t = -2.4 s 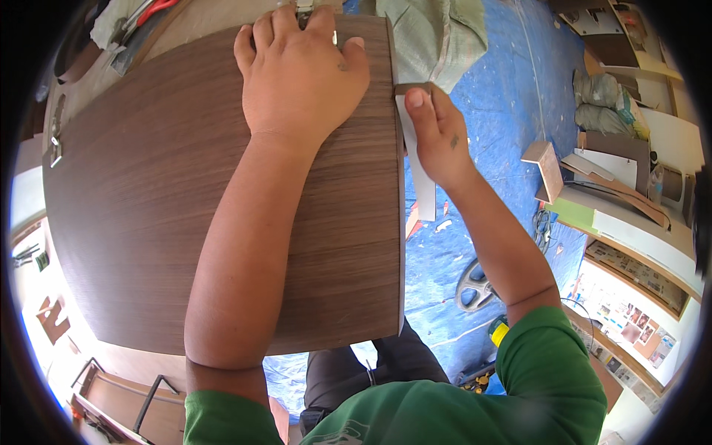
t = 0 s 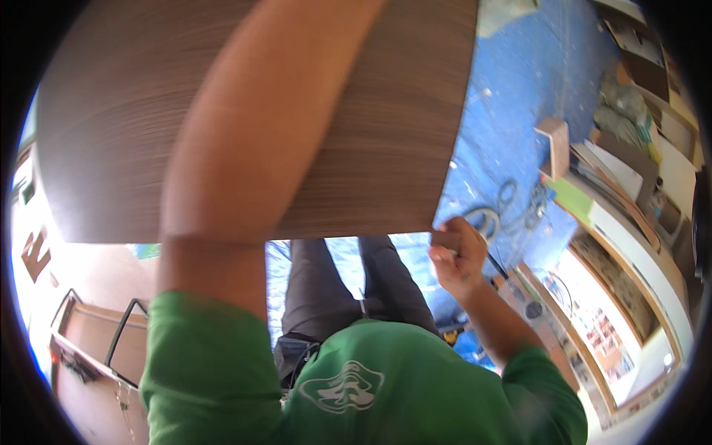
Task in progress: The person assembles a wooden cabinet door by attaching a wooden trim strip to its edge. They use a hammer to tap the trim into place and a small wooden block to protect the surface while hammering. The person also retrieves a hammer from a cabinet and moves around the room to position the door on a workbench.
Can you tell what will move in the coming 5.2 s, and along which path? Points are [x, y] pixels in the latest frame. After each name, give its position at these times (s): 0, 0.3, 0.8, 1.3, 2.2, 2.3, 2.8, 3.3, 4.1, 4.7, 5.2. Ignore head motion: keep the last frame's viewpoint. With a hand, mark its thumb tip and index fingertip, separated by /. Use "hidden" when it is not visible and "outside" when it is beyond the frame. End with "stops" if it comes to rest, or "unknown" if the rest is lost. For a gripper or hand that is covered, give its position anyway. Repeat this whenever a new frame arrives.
long wooden block with a pale face: [473, 254] [477, 282] [445, 217] [411, 211] [535, 240] [582, 256] [667, 206] outside hidden hidden hidden
left hand: outside outside [65, 182]/[58, 189] [66, 168]/[69, 176] [131, 179]/[129, 172] [200, 200]/[219, 209] [616, 250]/[606, 220] [578, 44]/[557, 49] unknown
right hand: [417, 250]/[442, 240] [536, 204]/[491, 198] [482, 96]/[454, 102] [468, 73]/[448, 128] [638, 147]/[585, 137] [682, 191]/[638, 147] unknown

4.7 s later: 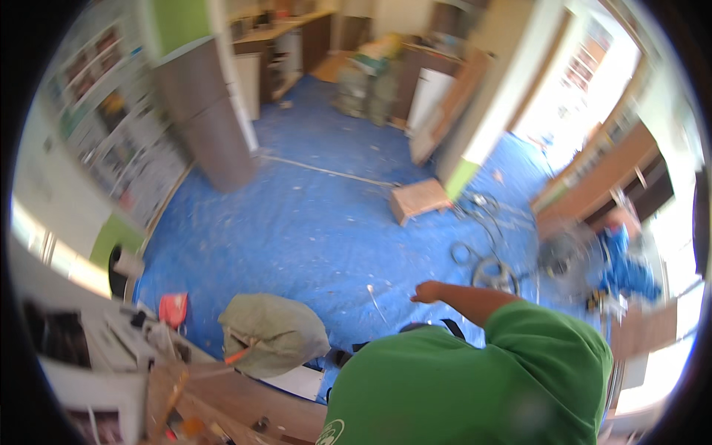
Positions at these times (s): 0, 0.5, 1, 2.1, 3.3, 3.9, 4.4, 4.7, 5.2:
left hand: [246, 369]/[233, 370] [287, 339]/[274, 348] [375, 287]/[363, 306] [491, 159]/[484, 163] [523, 153]/[520, 156] [536, 123]/[533, 127] [508, 124]/[504, 124] [521, 123]/[518, 124] [547, 123]/[545, 125]
right hand: [408, 302]/[420, 297] [465, 328]/[474, 332] [493, 298]/[498, 304] [517, 205]/[517, 213] [549, 183]/[547, 189] [555, 168]/[555, 174] [564, 153]/[563, 158] [566, 165]/[567, 168] [568, 161]/[567, 163]

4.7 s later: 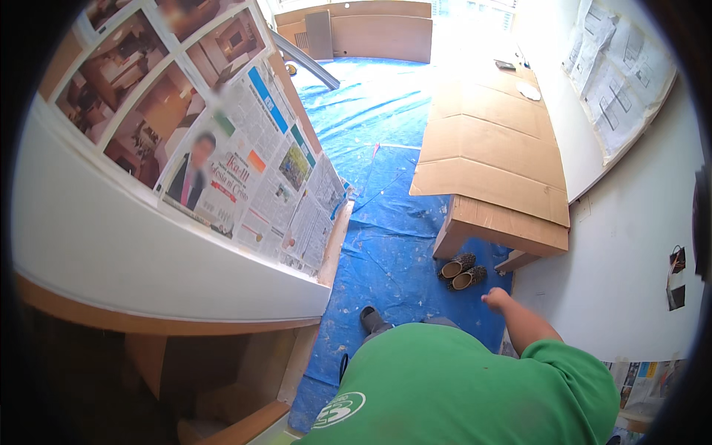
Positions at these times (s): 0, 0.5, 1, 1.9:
left hand: [341, 393]/[340, 396] [307, 254]/[308, 258] [309, 248]/[309, 256] [365, 184]/[371, 196]
right hand: [480, 298]/[487, 300] [451, 257]/[451, 258] [402, 136]/[402, 139] [388, 90]/[388, 89]

